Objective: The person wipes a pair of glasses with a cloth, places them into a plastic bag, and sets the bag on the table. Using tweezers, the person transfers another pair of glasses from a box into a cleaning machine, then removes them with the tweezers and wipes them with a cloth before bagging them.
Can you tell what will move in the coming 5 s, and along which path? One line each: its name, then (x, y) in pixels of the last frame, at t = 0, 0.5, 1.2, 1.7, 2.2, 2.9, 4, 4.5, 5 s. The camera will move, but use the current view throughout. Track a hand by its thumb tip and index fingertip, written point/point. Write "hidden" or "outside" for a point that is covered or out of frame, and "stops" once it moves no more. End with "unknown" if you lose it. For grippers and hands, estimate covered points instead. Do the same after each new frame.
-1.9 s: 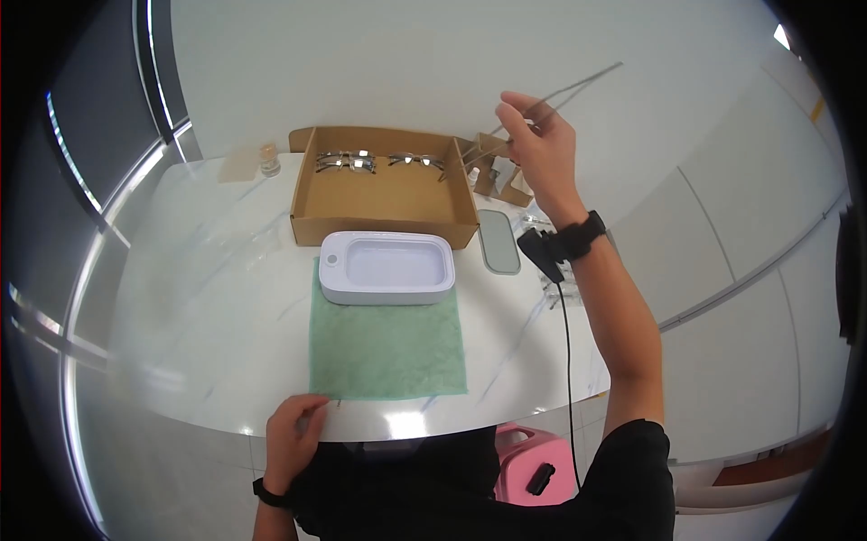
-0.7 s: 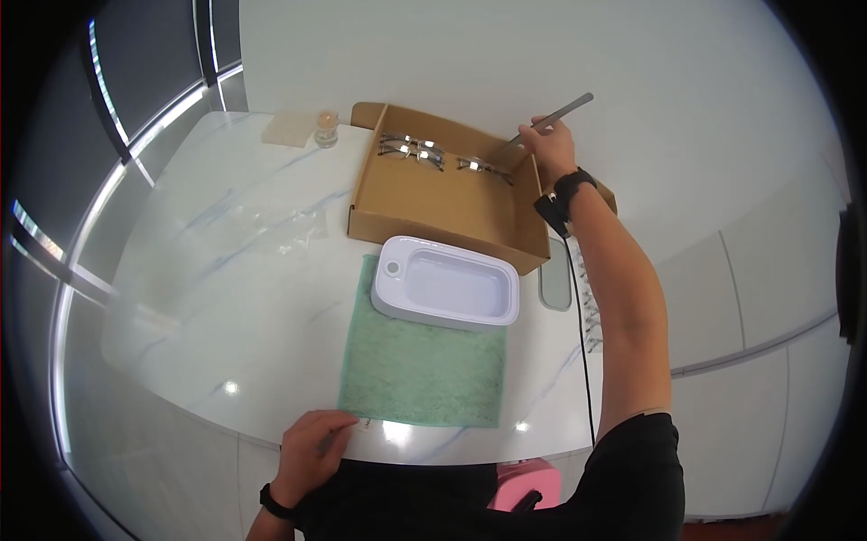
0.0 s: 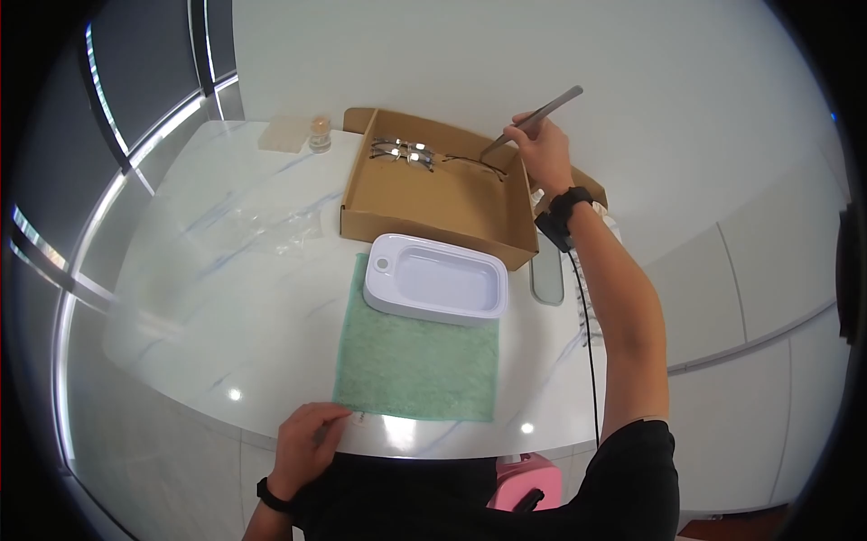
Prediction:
long metal tweezers: (530, 120) (617, 204) (574, 330) (560, 336) (569, 347) (545, 346) (550, 328) (537, 327) (539, 325)
glasses with black arms: (475, 164) (473, 215) (447, 285) stops
left hand: (339, 422)/(344, 413) (340, 423)/(343, 413) (340, 445)/(344, 433) (378, 382)/(384, 319) (377, 314)/(383, 268) (381, 305)/(381, 266) (322, 399)/(321, 398) (331, 403)/(316, 420) (319, 402)/(323, 408)
right hand: (509, 129)/(517, 123) (567, 208)/(577, 192) (519, 342)/(537, 313) (515, 336)/(532, 312) (529, 351)/(545, 324) (507, 346)/(524, 320) (509, 327)/(524, 309) (492, 331)/(507, 310) (504, 336)/(521, 312)

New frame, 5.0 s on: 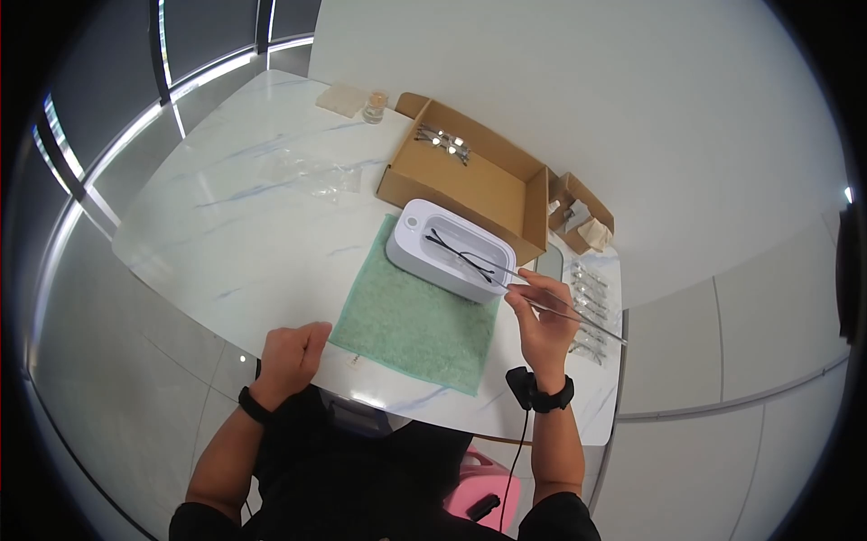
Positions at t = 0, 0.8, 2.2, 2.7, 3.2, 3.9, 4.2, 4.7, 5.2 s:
long metal tweezers: (542, 293) (555, 265) (566, 268) (567, 269) (572, 271) (561, 321) (534, 349) (560, 380) (602, 375)
glasses with black arms: (461, 256) (464, 251) (471, 238) (472, 239) (479, 241) (444, 296) (433, 316) stops
left hand: (326, 328)/(325, 339) (314, 342)/(318, 346) (321, 341)/(324, 345) stops
right hand: (510, 298)/(529, 279) (548, 258)/(555, 255) (564, 265)/(574, 258) (568, 266)/(576, 260) (568, 269)/(579, 264) (562, 321)/(576, 310) (506, 346)/(522, 332) (540, 383)/(566, 369) (589, 370)/(605, 362)

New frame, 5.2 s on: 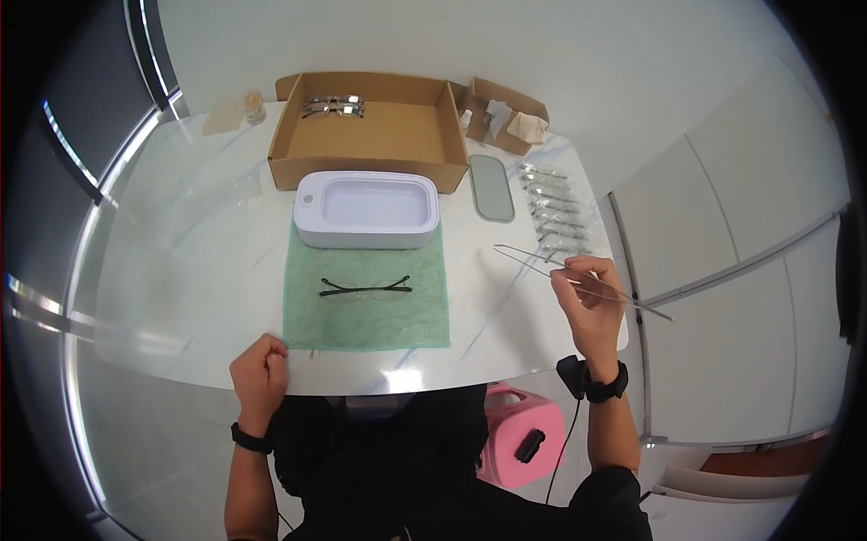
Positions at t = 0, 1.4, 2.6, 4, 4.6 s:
long metal tweezers: (583, 280) (489, 266) stops
glasses with black arms: (366, 289) (366, 289) (366, 289) (366, 289) (350, 306)
grey cleaning cloth: (497, 116) (497, 116) (496, 115) (339, 302) (366, 312)
left hand: (270, 352)/(279, 355) (271, 353)/(279, 356) (271, 348)/(274, 344) (318, 313)/(316, 302) (300, 317)/(297, 312)
right hand: (554, 284)/(571, 268) (503, 284)/(501, 279) (505, 113)/(513, 103) (351, 309)/(348, 286) (374, 312)/(369, 298)

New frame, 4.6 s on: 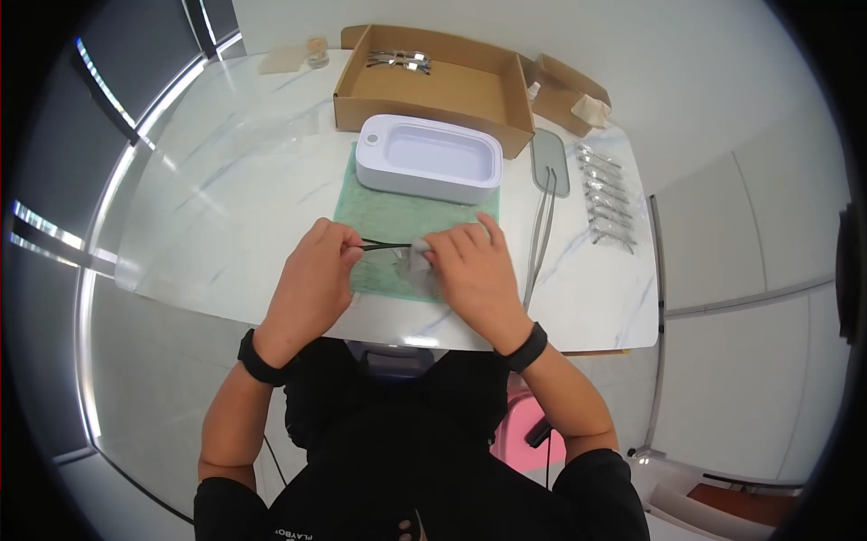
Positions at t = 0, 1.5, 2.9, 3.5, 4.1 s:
glasses with black arms: (404, 249) (434, 260) (415, 274) (405, 276) (439, 264)
grey cleaning cloth: (421, 257) (403, 282) (373, 282) (389, 285) (401, 302)
left hand: (352, 252)/(350, 246) (383, 258)/(382, 253) (375, 256)/(363, 256) (347, 258)/(344, 259) (382, 294)/(378, 286)
right hand: (429, 258)/(427, 242) (411, 280)/(414, 256) (377, 293)/(380, 255) (409, 301)/(398, 275) (436, 302)/(396, 284)

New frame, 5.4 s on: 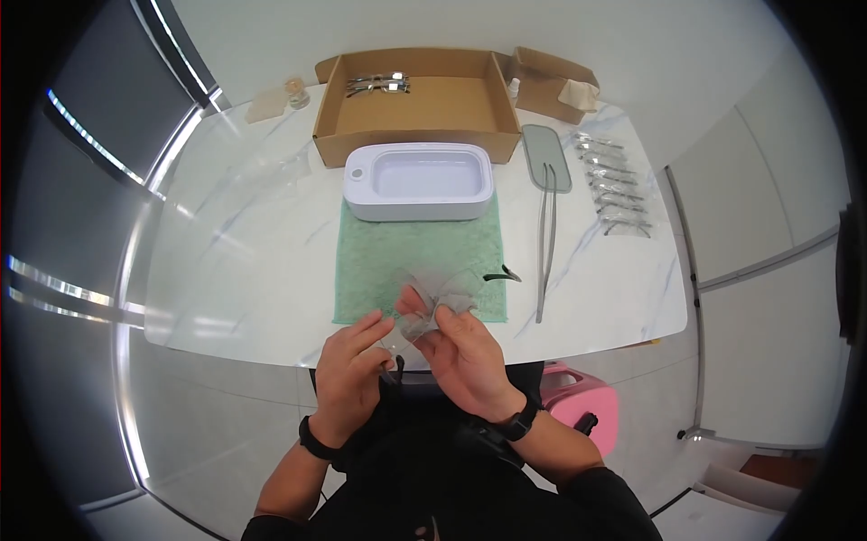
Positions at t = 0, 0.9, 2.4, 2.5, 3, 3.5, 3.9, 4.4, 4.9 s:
glasses with black arms: (433, 322) (418, 325) (369, 288) (367, 285) (363, 273) (411, 289) (417, 289) (405, 302) (403, 314)
grey cleaning cloth: (436, 300) (427, 296) (531, 79) stops
beige cleaning cloth: (580, 95) (580, 95) (571, 91) (572, 90) (581, 82) (427, 288) (364, 334) (364, 333) (368, 360)
left hand: (379, 354)/(381, 360) (373, 361)/(371, 366) (320, 336)/(321, 335) (319, 333)/(320, 331) (318, 319)/(326, 323) (360, 318)/(370, 319) (369, 320)/(379, 315) (374, 332)/(377, 310) (369, 346)/(375, 342)
right hand: (445, 310)/(420, 287) (450, 283)/(415, 284) (575, 86)/(591, 79) (576, 89)/(593, 82) (617, 88)/(607, 91) (465, 314)/(461, 286) (392, 347)/(383, 322) (391, 331)/(383, 315) (393, 345)/(386, 336)

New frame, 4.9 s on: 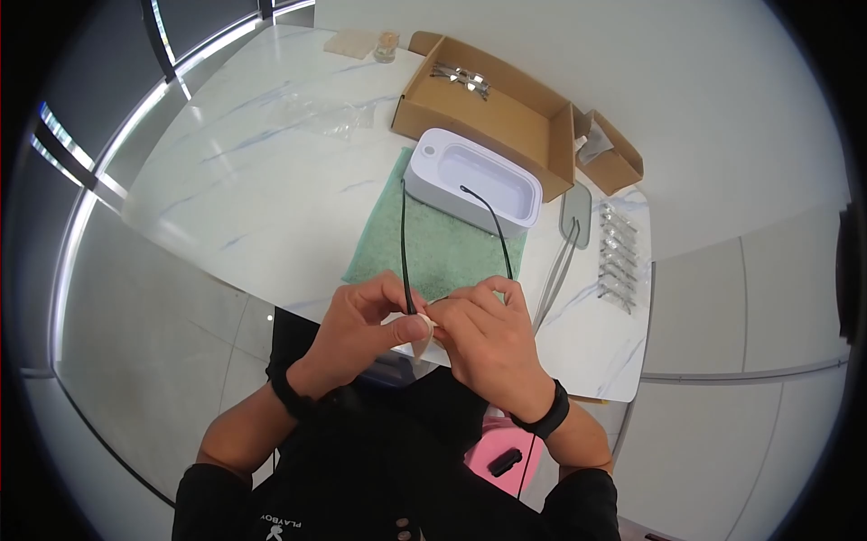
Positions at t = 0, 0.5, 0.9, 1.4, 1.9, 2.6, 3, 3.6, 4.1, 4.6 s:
glasses with black arms: (461, 300) (464, 304) (467, 312) (490, 314) (439, 254) (485, 340) (488, 332) (487, 331) (471, 334) (460, 333)
beige cleaning cloth: (424, 333) (417, 343) (431, 337) (466, 307) (548, 311) (503, 305) (514, 306) (518, 310) (525, 324) (506, 315)
left hand: (420, 318)/(420, 317) (414, 302)/(431, 303) (405, 305)/(417, 324) (418, 327)/(417, 349) (386, 316)/(394, 318) (404, 360)/(418, 367) (420, 371)/(427, 374) (423, 358)/(433, 362) (398, 356)/(409, 361) (392, 358)/(406, 364)
right hand: (435, 326)/(435, 315) (438, 330)/(440, 316) (442, 334)/(436, 324) (487, 329)/(469, 317) (575, 334)/(553, 305) (487, 324)/(477, 292) (506, 304)/(500, 286) (493, 316)/(496, 292) (497, 324)/(500, 302) (478, 323)/(478, 298)

